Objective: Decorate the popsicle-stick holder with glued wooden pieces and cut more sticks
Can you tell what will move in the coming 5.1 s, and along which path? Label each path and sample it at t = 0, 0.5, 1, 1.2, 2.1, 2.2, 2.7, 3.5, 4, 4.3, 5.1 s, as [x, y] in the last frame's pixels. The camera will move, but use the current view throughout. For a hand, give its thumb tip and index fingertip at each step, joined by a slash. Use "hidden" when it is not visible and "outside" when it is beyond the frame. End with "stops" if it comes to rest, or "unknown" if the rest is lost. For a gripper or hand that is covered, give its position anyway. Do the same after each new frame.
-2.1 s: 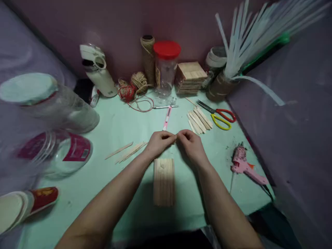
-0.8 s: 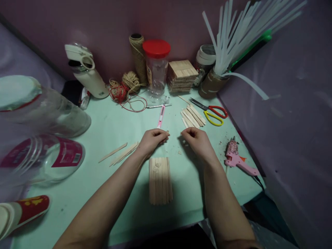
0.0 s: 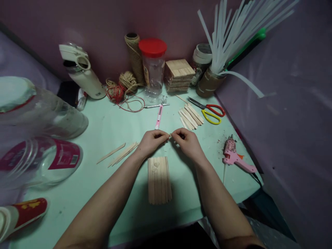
right hand: [174, 134]/[172, 137] [183, 143]/[181, 144] [180, 151]/[178, 154] [179, 142]/[179, 145] [167, 132]/[169, 135] [167, 132]/[169, 135] [167, 132]/[169, 135] [167, 132]/[168, 135] [172, 135]/[172, 138] [176, 152]/[177, 158] [172, 136]/[170, 139]

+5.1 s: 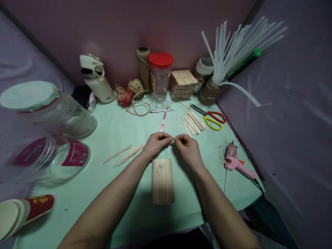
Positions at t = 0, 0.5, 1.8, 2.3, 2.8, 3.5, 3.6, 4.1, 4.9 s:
pink hot glue gun: [236, 164] [236, 164] [243, 160] [200, 156] [197, 155] stops
right hand: [176, 139]/[175, 142] [176, 139]/[175, 143] [242, 167]/[237, 159] [201, 161]/[189, 162] [197, 159]/[187, 163] [198, 158]/[188, 162] stops

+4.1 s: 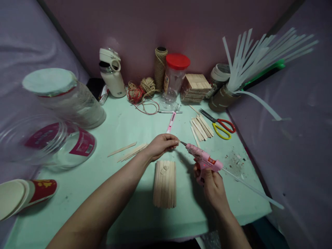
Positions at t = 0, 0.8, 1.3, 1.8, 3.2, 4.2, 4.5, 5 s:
pink hot glue gun: [205, 161] [205, 161] [204, 163] [247, 169] [240, 174] stops
right hand: [205, 164]/[194, 169] [206, 165]/[194, 170] [204, 167]/[195, 173] [243, 174]/[243, 170] [182, 141]/[182, 142] stops

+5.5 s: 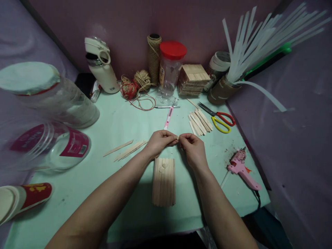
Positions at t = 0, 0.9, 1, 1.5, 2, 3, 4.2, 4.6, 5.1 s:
left hand: [179, 137]/[176, 137] [179, 136]/[175, 137] [179, 136]/[175, 136] [179, 136]/[176, 137] [178, 137]/[175, 137] [179, 137]/[176, 136] [179, 139]/[172, 130] stops

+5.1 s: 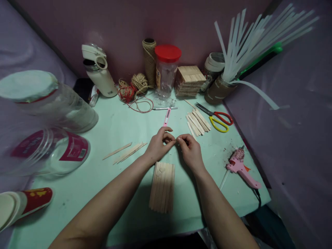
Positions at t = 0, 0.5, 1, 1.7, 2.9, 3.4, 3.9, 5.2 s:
pink hot glue gun: [238, 167] [238, 167] [238, 167] [238, 167] [238, 164] [248, 190] [191, 206] [208, 196]
popsicle-stick holder: [162, 187] [162, 187] [162, 187] [162, 187] [162, 187] [161, 188] [159, 188] [172, 187]
small wooden decoration piece: [176, 140] [177, 140] [177, 140] [175, 137] [165, 148] [159, 151] [155, 151] [163, 148]
left hand: [175, 142]/[172, 132] [175, 142]/[173, 134] [175, 142]/[171, 136] [176, 136]/[166, 132] [168, 148]/[158, 143] [160, 151]/[152, 151] [155, 151]/[150, 152] [165, 148]/[159, 152]
right hand: [179, 138]/[178, 140] [179, 138]/[178, 141] [179, 138]/[177, 140] [180, 136]/[177, 135] [234, 171]/[239, 162] [242, 196]/[229, 174] [194, 222]/[177, 195] [214, 214]/[202, 200]

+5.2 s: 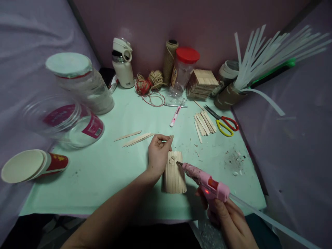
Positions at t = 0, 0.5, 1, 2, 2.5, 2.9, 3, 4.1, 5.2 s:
pink hot glue gun: [207, 185] [207, 183] [207, 183] [206, 184] [206, 184] [206, 184] [206, 184] [229, 169] [244, 169]
small wooden decoration piece: [172, 137] [172, 137] [171, 137] [172, 138] [171, 137] [172, 137] [171, 137] [171, 138] [177, 160]
left hand: [173, 137]/[167, 140] [172, 137]/[167, 140] [173, 136]/[167, 141] [172, 136]/[167, 141] [172, 137]/[167, 141] [172, 137]/[167, 141] [172, 137]/[167, 141] [172, 137]/[167, 140] [175, 161]/[172, 151]
right hand: [211, 200]/[200, 189] [211, 197]/[199, 189] [210, 196]/[199, 191] [211, 197]/[199, 195] [211, 196]/[198, 193] [210, 197]/[199, 195] [210, 197]/[199, 196] [232, 181]/[226, 169] [182, 163]/[177, 155]

